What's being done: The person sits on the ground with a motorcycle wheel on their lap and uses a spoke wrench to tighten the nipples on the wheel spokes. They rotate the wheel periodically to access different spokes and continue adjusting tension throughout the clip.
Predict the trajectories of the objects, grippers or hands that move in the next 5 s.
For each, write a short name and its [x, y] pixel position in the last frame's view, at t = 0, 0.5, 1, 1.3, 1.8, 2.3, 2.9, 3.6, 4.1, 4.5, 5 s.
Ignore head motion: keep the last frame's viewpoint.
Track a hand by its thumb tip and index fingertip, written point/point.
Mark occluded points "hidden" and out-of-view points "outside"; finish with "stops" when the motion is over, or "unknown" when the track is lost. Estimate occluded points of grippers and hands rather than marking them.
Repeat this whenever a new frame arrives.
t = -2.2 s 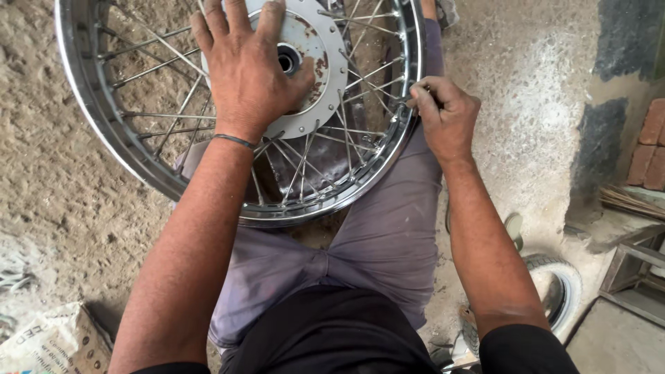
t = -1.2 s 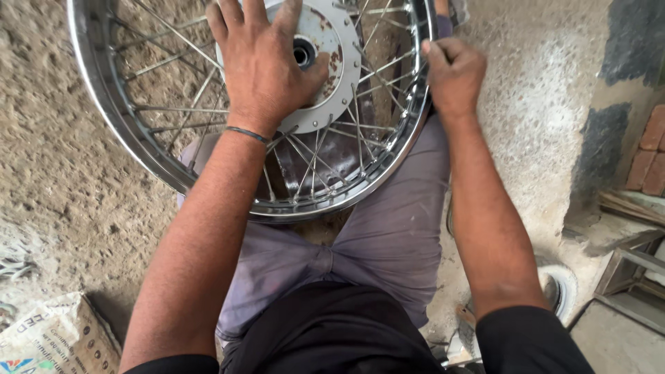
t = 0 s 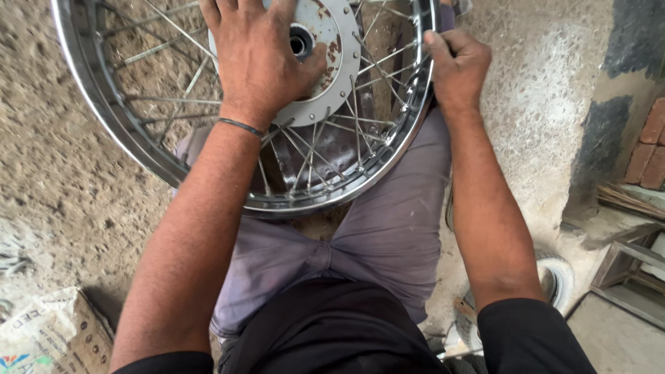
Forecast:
small metal spoke wrench: [427, 54] [427, 86] [433, 90] [400, 125] [399, 130] [430, 62] [429, 106] [423, 78] [421, 120] [429, 82] [400, 132]
left hand: [314, 48]/outside [313, 48]/outside [314, 47]/outside [314, 46]/outside [310, 49]/outside [313, 49]/outside [305, 52]/outside [309, 56]/[311, 4] [313, 53]/[310, 4] [310, 56]/[316, 2] [308, 53]/[308, 1]
right hand: [427, 40]/[428, 52] [430, 73]/[429, 73] [432, 79]/[432, 80] [386, 125]/[398, 107] [381, 140]/[397, 111] [430, 47]/[429, 57] [436, 111]/[439, 108] [419, 78]/[425, 76] [423, 114]/[427, 117] [424, 80]/[429, 77] [404, 140]/[405, 137]

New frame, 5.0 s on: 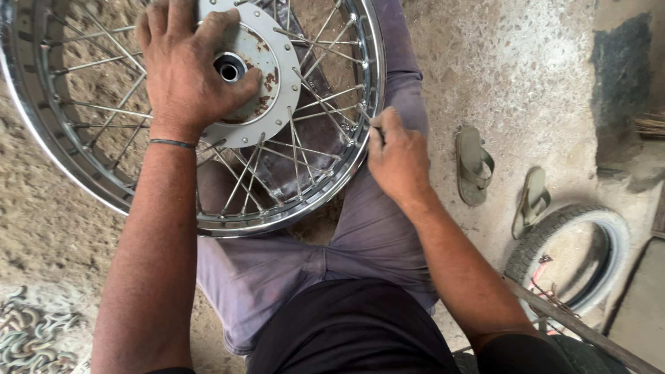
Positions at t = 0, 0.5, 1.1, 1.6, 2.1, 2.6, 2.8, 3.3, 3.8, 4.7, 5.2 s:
chrome spoked motorcycle wheel: [229, 70] [228, 73] [232, 73] [236, 76] stops
small metal spoke wrench: [371, 124] [371, 60] [378, 119] [363, 55] [379, 101] [383, 102] [384, 105] [374, 61] [377, 73] [381, 95] [365, 45]
left hand: [245, 74]/[228, 27] [244, 76]/[228, 28] [245, 78]/[232, 27] [254, 81]/[238, 31] [251, 78]/[230, 31] [253, 79]/[234, 31] [253, 79]/[233, 28] [250, 74]/[229, 25] [258, 80]/[232, 30] stops
right hand: [376, 131]/[377, 127] [367, 51]/[378, 49] [388, 121]/[390, 119] [358, 51]/[364, 45] [380, 105]/[391, 100] [386, 103]/[395, 99] [387, 114]/[395, 107] [367, 56]/[382, 57] outside [386, 90]/[387, 90] [365, 45]/[371, 42]

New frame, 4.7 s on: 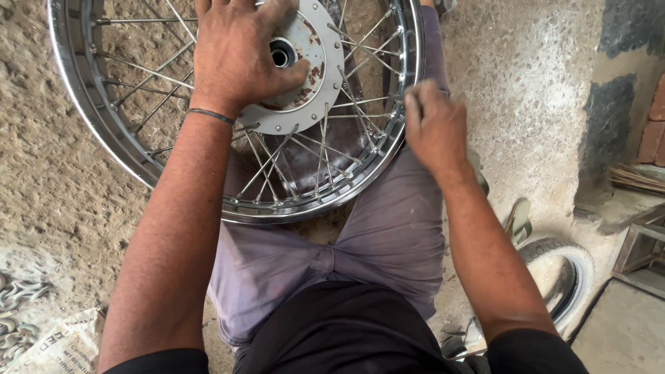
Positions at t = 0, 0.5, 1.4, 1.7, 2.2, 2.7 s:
small metal spoke wrench: [403, 100] [393, 50] [405, 100] [396, 110] [385, 41] [410, 102]
right hand: [408, 95]/[409, 95] [393, 51]/[400, 49] [410, 103]/[415, 103] [393, 116]/[401, 110] [386, 40]/[396, 39] [416, 101]/[421, 101]

